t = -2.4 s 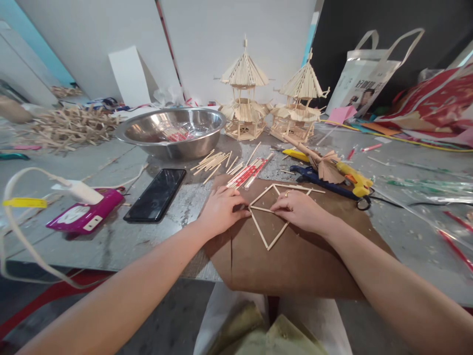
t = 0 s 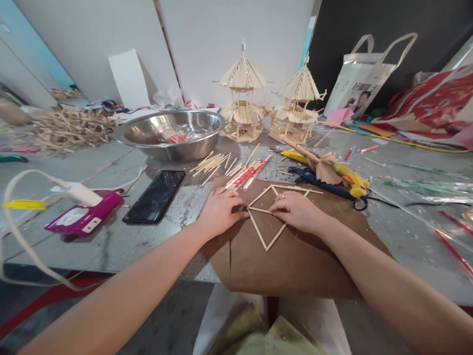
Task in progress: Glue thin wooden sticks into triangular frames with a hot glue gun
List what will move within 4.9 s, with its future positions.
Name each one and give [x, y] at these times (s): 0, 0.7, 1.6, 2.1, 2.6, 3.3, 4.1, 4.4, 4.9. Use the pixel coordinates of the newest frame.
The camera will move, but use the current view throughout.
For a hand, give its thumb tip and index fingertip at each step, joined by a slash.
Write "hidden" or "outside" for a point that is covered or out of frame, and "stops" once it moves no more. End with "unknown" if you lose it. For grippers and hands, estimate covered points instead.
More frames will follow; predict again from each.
right hand: [273, 212]/[268, 215] [273, 213]/[268, 216] [273, 213]/[268, 215] [282, 196]/[278, 200] [278, 196]/[275, 196] [278, 197]/[274, 197] [282, 199]/[279, 199] [284, 198]/[282, 199] [278, 214]/[274, 217]

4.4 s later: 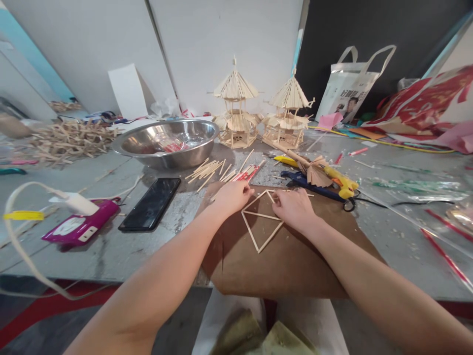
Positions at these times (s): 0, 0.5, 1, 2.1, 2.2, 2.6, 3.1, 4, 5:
triangulated wooden stick frame: [268, 215] [267, 214] [267, 214] [266, 213] [266, 213] [266, 212] [266, 212] [263, 210] [270, 197]
left hand: [253, 191]/[248, 195] [250, 192]/[244, 196] [248, 193]/[242, 198] [247, 191]/[240, 199] [243, 197]/[240, 205] [246, 267]/[256, 261] [246, 267]/[255, 261] [247, 271]/[259, 265] [242, 206]/[243, 195]
right hand: [277, 203]/[276, 203] [269, 219]/[267, 221] [266, 247]/[266, 249] [264, 246]/[267, 246] [264, 247]/[266, 246] [263, 247]/[268, 247] [264, 247]/[268, 246] [263, 244]/[267, 245] [287, 188]/[285, 189]

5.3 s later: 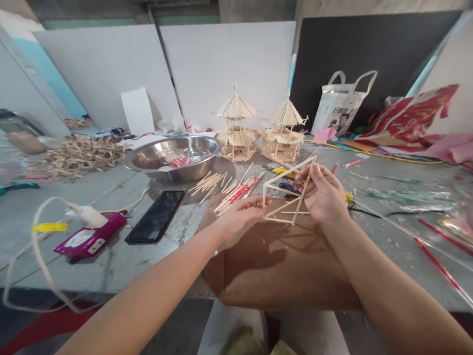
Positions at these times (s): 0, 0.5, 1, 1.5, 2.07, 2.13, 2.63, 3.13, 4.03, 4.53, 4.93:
triangulated wooden stick frame: [287, 190] [289, 186] [274, 194] [262, 188] [286, 209] [286, 209] [276, 205] [264, 193] [265, 198] [264, 193] [269, 197]
left hand: [264, 213]/[269, 201] [276, 204]/[276, 202] [255, 192]/[258, 193] [242, 185]/[248, 186] [261, 200]/[268, 203] [261, 200]/[268, 204] [254, 195]/[261, 198] [243, 186]/[249, 187] [247, 188]/[251, 190] [243, 186]/[250, 187] [249, 188]/[254, 190]
right hand: [315, 169]/[311, 175] [320, 165]/[318, 170] [302, 175]/[291, 180] [273, 208]/[271, 210] [285, 198]/[281, 193] [286, 198]/[282, 195] [284, 192]/[288, 195] [302, 179]/[303, 187] [291, 185]/[291, 180] [290, 189]/[284, 183] [271, 225]/[256, 195]

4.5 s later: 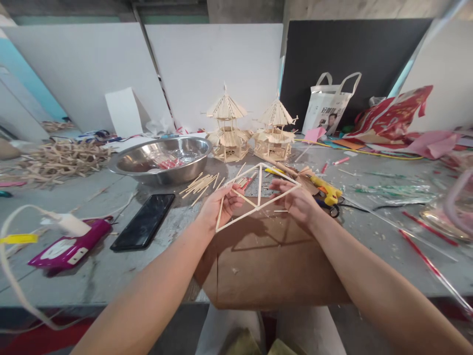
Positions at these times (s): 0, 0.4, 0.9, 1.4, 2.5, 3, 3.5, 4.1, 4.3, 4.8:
triangulated wooden stick frame: [254, 194] [260, 198] [263, 199] [258, 193] [252, 192] [252, 193] [252, 193] [256, 197] [256, 196] [247, 187]
left hand: [233, 188]/[240, 189] [239, 190]/[244, 191] [242, 192]/[248, 195] [237, 190]/[242, 191] [234, 190]/[237, 191] [236, 190]/[237, 191] [236, 190]/[236, 193] [241, 192]/[241, 194] [242, 193]/[243, 195] [233, 188]/[236, 191]
right hand: [280, 189]/[274, 183] [262, 226]/[247, 196] [255, 216]/[248, 206] [262, 205]/[262, 208] [270, 206]/[263, 206] [250, 241]/[242, 218] [264, 212]/[257, 210] [262, 204]/[265, 206] [262, 204]/[265, 205] [262, 202]/[261, 207]

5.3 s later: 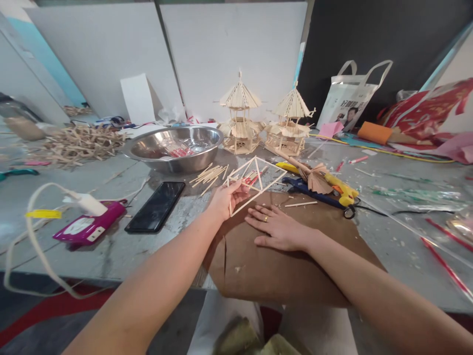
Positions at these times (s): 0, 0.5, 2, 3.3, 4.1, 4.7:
triangulated wooden stick frame: [253, 181] [253, 182] [255, 183] [259, 188] stops
single thin wooden stick: [301, 204] [326, 204] hidden [325, 205] stops
left hand: [241, 182]/[244, 185] [241, 182]/[244, 185] [243, 183]/[244, 186] [248, 186]/[246, 190] stops
right hand: [255, 245]/[245, 220] [279, 203]/[273, 195] [296, 204]/[295, 208] [273, 229]/[273, 233] [300, 243]/[297, 248] [294, 242]/[296, 244]

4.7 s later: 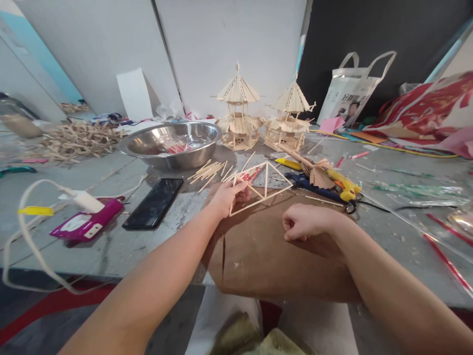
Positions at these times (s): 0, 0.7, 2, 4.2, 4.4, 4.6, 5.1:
triangulated wooden stick frame: [259, 185] [259, 191] [258, 193] [259, 198] stops
left hand: [248, 184]/[247, 187] [250, 186]/[249, 189] [247, 187]/[243, 192] [207, 178]/[207, 178] [205, 174]/[206, 175] [209, 173]/[209, 172] [210, 179]/[210, 170]
right hand: [292, 238]/[294, 240] [294, 238]/[294, 241] [297, 223]/[297, 227] [291, 186]/[291, 191] stops

